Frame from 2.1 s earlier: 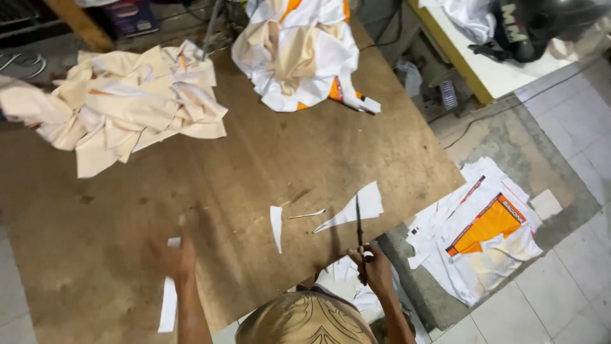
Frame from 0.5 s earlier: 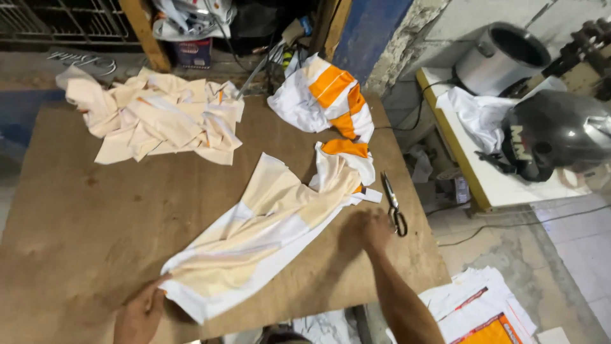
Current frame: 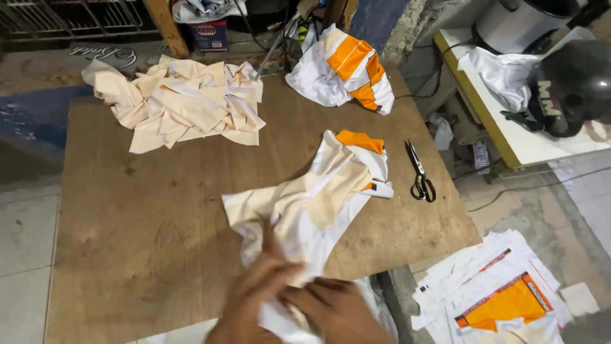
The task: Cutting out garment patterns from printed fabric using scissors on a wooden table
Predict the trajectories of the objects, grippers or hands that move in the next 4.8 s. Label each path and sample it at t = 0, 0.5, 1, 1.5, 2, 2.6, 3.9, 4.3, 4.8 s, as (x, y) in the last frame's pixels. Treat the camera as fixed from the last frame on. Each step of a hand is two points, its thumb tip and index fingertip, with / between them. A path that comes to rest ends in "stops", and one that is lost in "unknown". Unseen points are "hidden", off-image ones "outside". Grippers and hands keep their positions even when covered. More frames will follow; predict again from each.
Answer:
white fabric sheet with orange printed panels: (310, 210) (315, 271) (239, 164) (250, 194) (254, 175) (261, 165) stops
left hand: (279, 343)/(305, 270) outside/(194, 335) (244, 188)/(235, 174) (258, 251)/(236, 226) (254, 183)/(233, 165) (323, 201)/(319, 207) (365, 302)/(388, 281) (293, 250)/(321, 238) (316, 286)/(338, 249)
right hand: (283, 320)/(282, 294) (499, 276)/(505, 266) (324, 201)/(332, 170) (327, 242)/(327, 222) (318, 200)/(323, 174) (314, 184)/(298, 186) (325, 318)/(307, 273) (215, 236)/(191, 221) (283, 315)/(261, 275)

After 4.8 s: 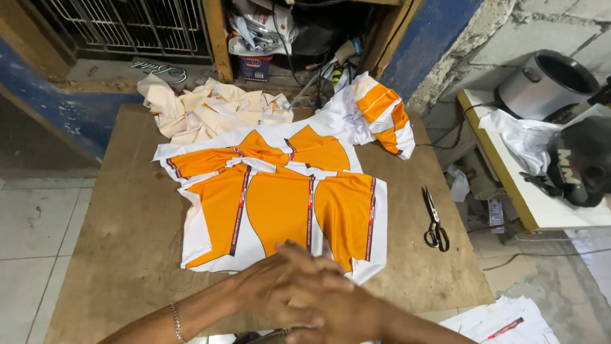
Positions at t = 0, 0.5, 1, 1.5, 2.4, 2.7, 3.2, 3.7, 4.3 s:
white fabric sheet with orange printed panels: (279, 191) (279, 191) (279, 191) (279, 191) (275, 200) (277, 203) (272, 224) (266, 204) (260, 186)
left hand: (328, 312)/(352, 279) (319, 236)/(319, 274) (292, 235)/(301, 194) (297, 264)/(337, 283) (184, 278)/(171, 264) (165, 282)/(154, 278) outside (148, 238)/(144, 239) (213, 242)/(179, 223)
right hand: (291, 337)/(273, 294) (305, 233)/(284, 236) (309, 288)/(304, 237) (277, 303)/(268, 323) (371, 281)/(376, 274) (375, 282)/(384, 273) (413, 322)/(411, 318) (376, 211)/(382, 215) (354, 225)/(365, 212)

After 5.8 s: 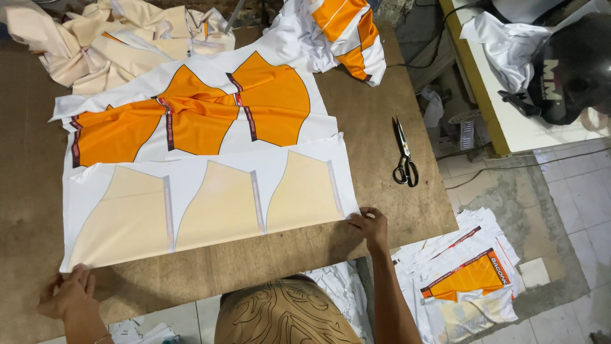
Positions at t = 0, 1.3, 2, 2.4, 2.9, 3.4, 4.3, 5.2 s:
black-handled scissors: (404, 156) (404, 156) (404, 156) (403, 159) (368, 246) (264, 287) (260, 267) (256, 234)
white fabric sheet with orange printed panels: (205, 155) (202, 168) (200, 163) stops
left hand: (53, 284)/(59, 277) (243, 168)/(242, 162) (266, 177)/(262, 165) (290, 207)/(286, 193) (235, 216)/(232, 204) (236, 216)/(232, 206) (240, 221)/(232, 207) (229, 215)/(233, 207)
right hand: (350, 215)/(359, 211) (342, 152)/(342, 143) (365, 149)/(367, 145) (398, 178)/(406, 172) (367, 259)/(369, 253) (256, 309)/(264, 304) (251, 280)/(258, 284) (243, 235)/(247, 249)

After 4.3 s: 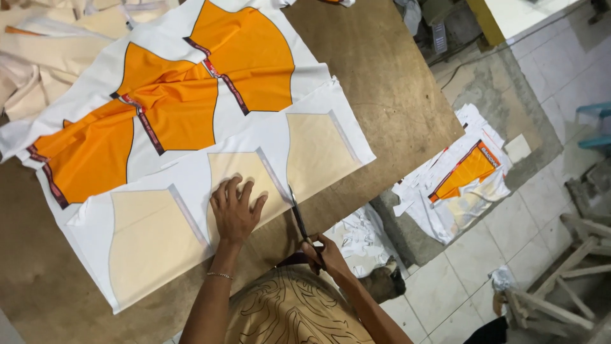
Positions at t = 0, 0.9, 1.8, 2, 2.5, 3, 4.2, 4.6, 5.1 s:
black-handled scissors: (304, 231) (289, 203) (296, 159) (297, 157) (314, 157) (396, 211) (379, 182) (370, 165) (354, 152)
left hand: (266, 195)/(252, 184) (254, 193)/(253, 184) (253, 192)/(252, 184) (253, 193)/(251, 184) (254, 193)/(252, 184) (298, 164)/(286, 150) (347, 159)/(327, 140) stops
right hand: (301, 246)/(305, 247) (277, 208)/(283, 219) (292, 162)/(297, 179) (294, 156)/(299, 175) (313, 165)/(322, 170) (391, 228)/(397, 216) (379, 196)/(376, 192) (367, 184)/(370, 181) (360, 169)/(358, 165)

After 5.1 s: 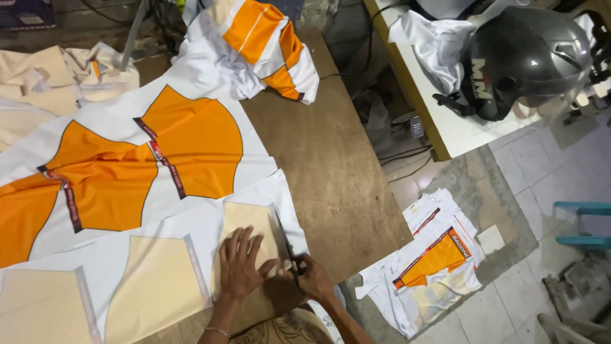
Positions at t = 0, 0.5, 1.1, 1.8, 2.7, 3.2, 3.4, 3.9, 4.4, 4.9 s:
black-handled scissors: (289, 250) (288, 235) (295, 190) (296, 201) (277, 205) (267, 203) (296, 209) (342, 208) (298, 224) (196, 289)
folded cream-backed pattern piece: hidden hidden hidden hidden (249, 257) (249, 257) (263, 273) (69, 66) stops
left hand: (277, 261)/(260, 235) (276, 259)/(262, 235) (282, 235)/(260, 217) (284, 235)/(258, 226) (287, 234)/(260, 228) (280, 233)/(261, 227) (267, 246)/(259, 239) (183, 218)/(162, 208) (156, 295)/(106, 295) outside/(57, 343)
right hand: (290, 271)/(294, 263) (281, 256)/(293, 248) (318, 206)/(304, 176) (316, 214)/(311, 198) (293, 226)/(296, 205) (280, 221)/(283, 207) (315, 222)/(313, 215) (341, 225)/(338, 217) (304, 242)/(303, 231) (209, 307)/(213, 290)

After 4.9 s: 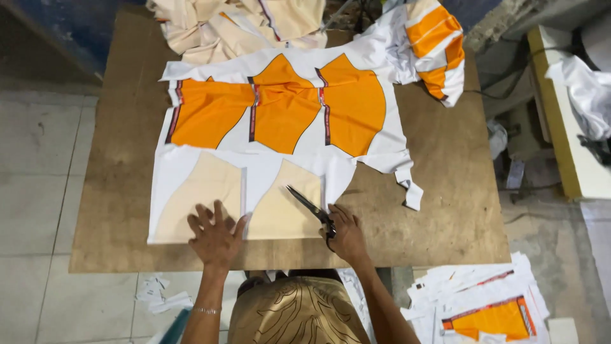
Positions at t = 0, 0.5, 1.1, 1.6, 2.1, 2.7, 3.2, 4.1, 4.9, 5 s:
black-handled scissors: (316, 211) (345, 147) (345, 146) (354, 247) (329, 276) (329, 268) (330, 249) (327, 216) (353, 194) (354, 183)
left hand: (245, 217)/(214, 203) (189, 158)/(192, 148) (190, 153)/(189, 152) (294, 204)/(294, 182) (307, 218)/(303, 184) (304, 231)/(303, 191) (306, 232)/(304, 192) (308, 231)/(303, 191) (318, 223)/(307, 193) (322, 219)/(309, 194)
right hand: (322, 229)/(328, 218) (346, 163)/(353, 159) (347, 168)/(354, 158) (348, 257)/(354, 251) (318, 290)/(331, 289) (318, 278)/(327, 283) (317, 257)/(327, 262) (318, 220)/(327, 228) (359, 219)/(367, 195) (361, 207)/(365, 174)

